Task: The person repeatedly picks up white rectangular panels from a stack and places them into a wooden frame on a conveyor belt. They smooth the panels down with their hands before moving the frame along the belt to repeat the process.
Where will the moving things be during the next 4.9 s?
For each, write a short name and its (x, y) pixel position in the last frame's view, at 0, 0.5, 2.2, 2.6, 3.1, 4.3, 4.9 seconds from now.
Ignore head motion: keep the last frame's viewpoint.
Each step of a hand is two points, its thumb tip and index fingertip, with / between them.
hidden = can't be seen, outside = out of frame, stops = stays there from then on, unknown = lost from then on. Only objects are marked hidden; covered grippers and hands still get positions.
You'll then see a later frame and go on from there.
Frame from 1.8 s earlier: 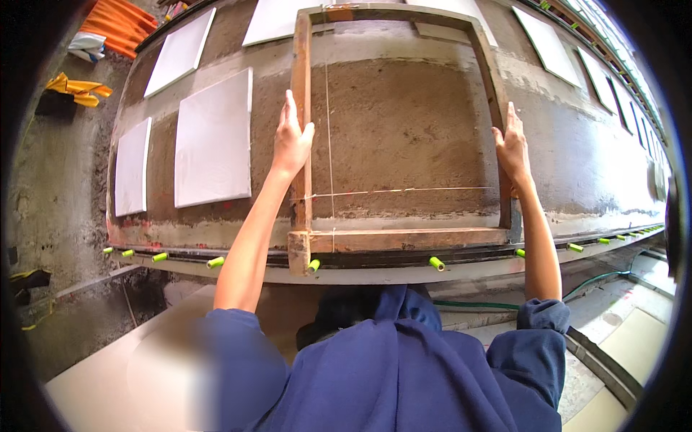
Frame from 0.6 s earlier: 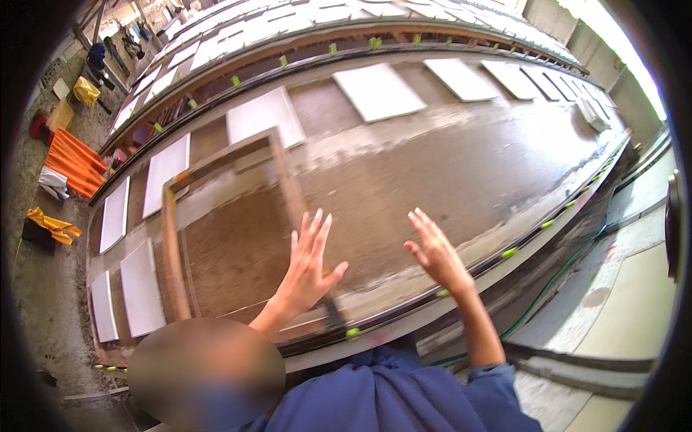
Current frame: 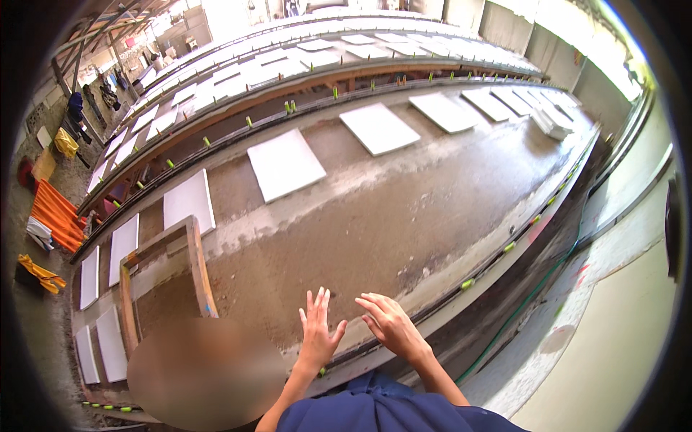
white rectangular panel: (554, 119) (554, 119) (554, 119) (554, 119) (554, 119) (547, 123) (541, 135)
left hand: (347, 323)/(326, 292) (360, 297)/(344, 271) (532, 203)/(528, 191) (534, 200)/(531, 189) (536, 197)/(533, 194) (551, 123)/(544, 122) (543, 144)/(535, 140)
right hand: (365, 320)/(362, 301) (411, 264)/(406, 248) (539, 196)/(534, 188) (540, 193)/(535, 188) (546, 179)/(542, 175) (567, 131)/(570, 128) (567, 140)/(564, 133)

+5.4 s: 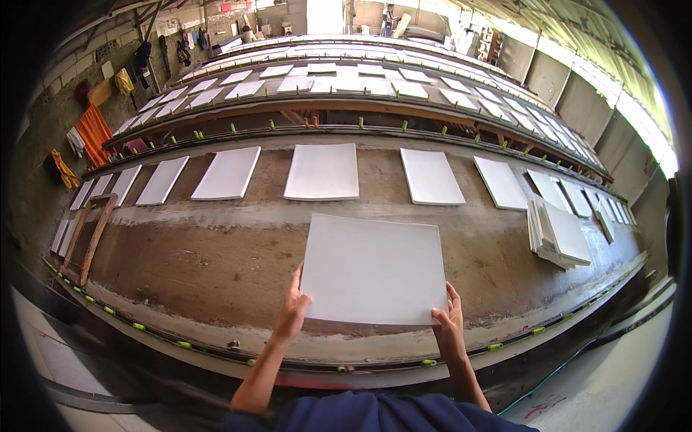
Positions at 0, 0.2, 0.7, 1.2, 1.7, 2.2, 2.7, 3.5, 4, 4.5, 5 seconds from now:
white rectangular panel: (374, 270) (346, 265) (358, 260) (296, 252) (142, 242) (128, 245) (115, 227) (90, 230) (87, 232) (72, 232) (74, 229)
left hand: (313, 295)/(305, 261) (300, 286)/(289, 261) (297, 285)/(280, 259) (262, 279)/(250, 251) (160, 275)/(161, 255) (131, 245)/(129, 231) (126, 254)/(126, 239) (105, 249)/(111, 237) (101, 247)/(108, 234) (85, 235)/(90, 224) (81, 232)/(83, 219)
right hand: (435, 311)/(447, 282) (423, 309)/(438, 276) (414, 305)/(419, 286) (352, 306)/(352, 290) (215, 285)/(228, 269) (199, 278)/(207, 270) (162, 252)/(180, 231) (128, 248)/(147, 232) (126, 254)/(142, 238) (96, 245)/(109, 231) (101, 234)/(109, 224)

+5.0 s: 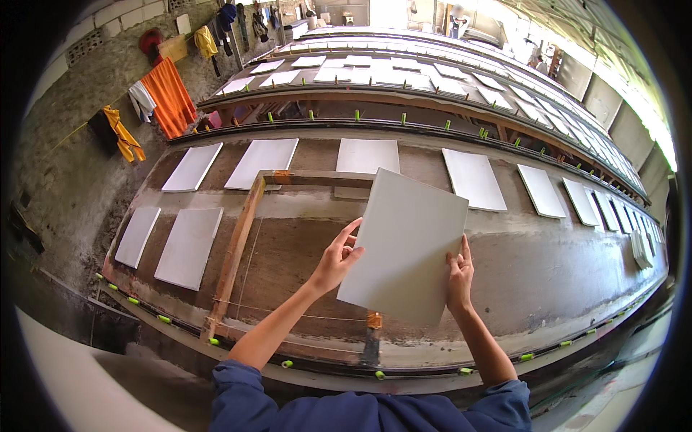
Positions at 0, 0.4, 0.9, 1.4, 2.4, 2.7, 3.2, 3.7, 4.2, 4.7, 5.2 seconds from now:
wooden frame with guide strings: (306, 259) (306, 259) (306, 259) (306, 259) (306, 259) (306, 259) (306, 259) (306, 259) (306, 259) (306, 259) (320, 254)
white rectangular panel: (404, 246) (318, 245) (294, 260) (294, 264) (294, 265) (292, 265) (288, 263) (295, 267) (289, 267) (293, 262) (293, 262)
left hand: (364, 247)/(360, 218) (263, 238)/(266, 222) (266, 256)/(261, 243) (265, 260)/(262, 251) (261, 261)/(263, 254) (260, 261)/(261, 256) (290, 281)/(286, 252) (293, 229)/(282, 209) (307, 273)/(299, 244) (264, 266)/(255, 229) (240, 237)/(238, 193)
right hand: (450, 252)/(464, 235) (366, 245)/(381, 227) (344, 257)/(356, 240) (343, 261)/(354, 243) (337, 262)/(349, 245) (335, 262)/(347, 246) (302, 288)/(302, 263) (320, 236)/(332, 218) (309, 278)/(327, 255) (377, 289)/(403, 259) (406, 264)/(426, 241)

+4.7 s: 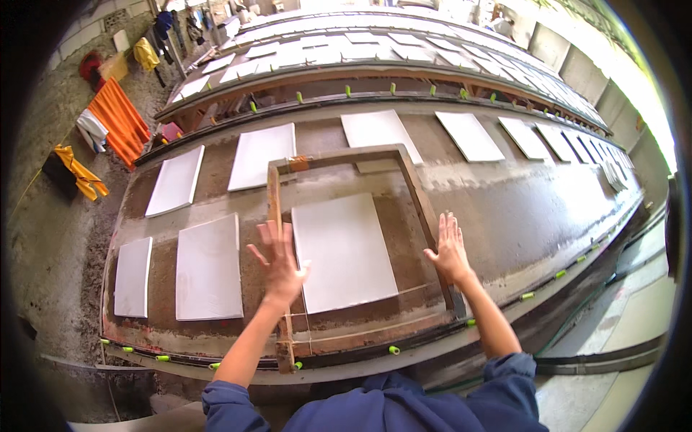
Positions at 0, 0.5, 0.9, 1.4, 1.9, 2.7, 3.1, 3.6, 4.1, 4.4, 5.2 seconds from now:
wooden frame with guide strings: (357, 246) (377, 231) (472, 222) (469, 225) (482, 225) (484, 218) (491, 219) (501, 207) stops
left hand: (305, 265)/(286, 227) (281, 240)/(266, 189) (402, 231)/(401, 189) (401, 238)/(399, 202) (415, 241)/(425, 214) (415, 238)/(419, 217) (458, 237)/(456, 214) (537, 242)/(535, 222) (563, 241)/(560, 226) (562, 239)/(561, 225) (586, 234)/(582, 222)
right hand: (423, 252)/(440, 218) (448, 221)/(456, 197) (516, 221)/(520, 201) (505, 223)/(510, 201) (516, 225)/(521, 204) (515, 232)/(522, 209) (514, 232)/(521, 210) (551, 235)/(549, 224) (577, 229)/(575, 220) (578, 230)/(576, 223) (598, 223)/(598, 216)

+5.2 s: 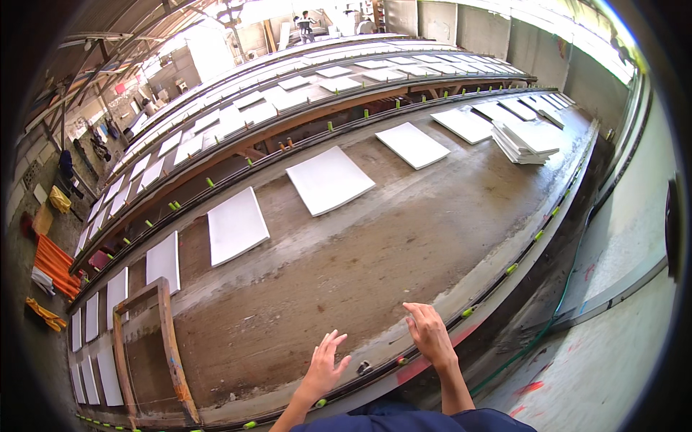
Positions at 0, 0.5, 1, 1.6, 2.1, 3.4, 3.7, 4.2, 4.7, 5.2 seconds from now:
white rectangular panel: (529, 138) (529, 138) (529, 138) (529, 138) (528, 139) (383, 219) (370, 225) (346, 244) (257, 298) (260, 303)
left hand: (350, 358)/(344, 336) (384, 345)/(383, 320) (452, 275)/(448, 255) (527, 161)/(521, 157) (527, 146)/(520, 150) (347, 264)/(328, 258) (335, 273)/(311, 266) (314, 297)/(287, 277) (227, 343)/(205, 319) (227, 345)/(208, 324)
right hand: (410, 320)/(407, 304) (434, 300)/(430, 288) (492, 239)/(487, 230) (535, 161)/(538, 149) (536, 160)/(534, 150) (438, 235)/(440, 200) (425, 242)/(426, 207) (400, 258)/(399, 220) (299, 312)/(302, 269) (301, 318)/(306, 278)

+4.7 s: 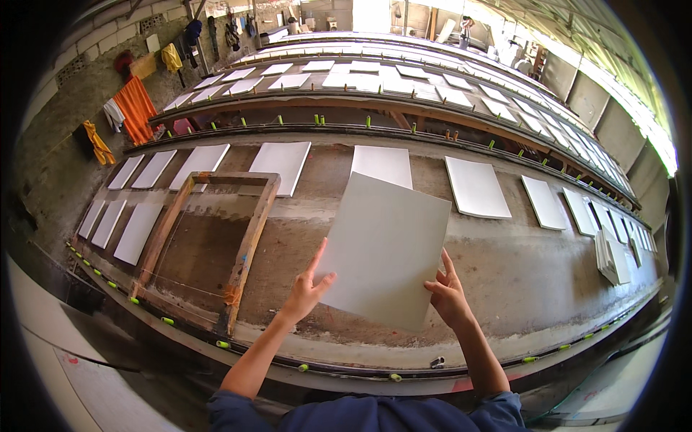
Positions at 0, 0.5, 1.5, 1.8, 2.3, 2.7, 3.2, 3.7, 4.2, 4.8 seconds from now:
white rectangular panel: (384, 251) (386, 257) (260, 218) (235, 214) (218, 242) (205, 248) stops
left hand: (337, 277)/(324, 241) (335, 278)/(320, 246) (213, 229)/(219, 203) (193, 233)/(198, 210) (167, 236)/(171, 226) (181, 247)/(183, 239) (180, 249)/(182, 242) (180, 251)/(182, 246) stops
right hand: (427, 285)/(441, 250) (426, 291)/(438, 259) (297, 232)/(329, 213) (272, 220)/(299, 201) (229, 240)/(248, 224) (226, 250)/(242, 233) (226, 254)/(241, 238) stops

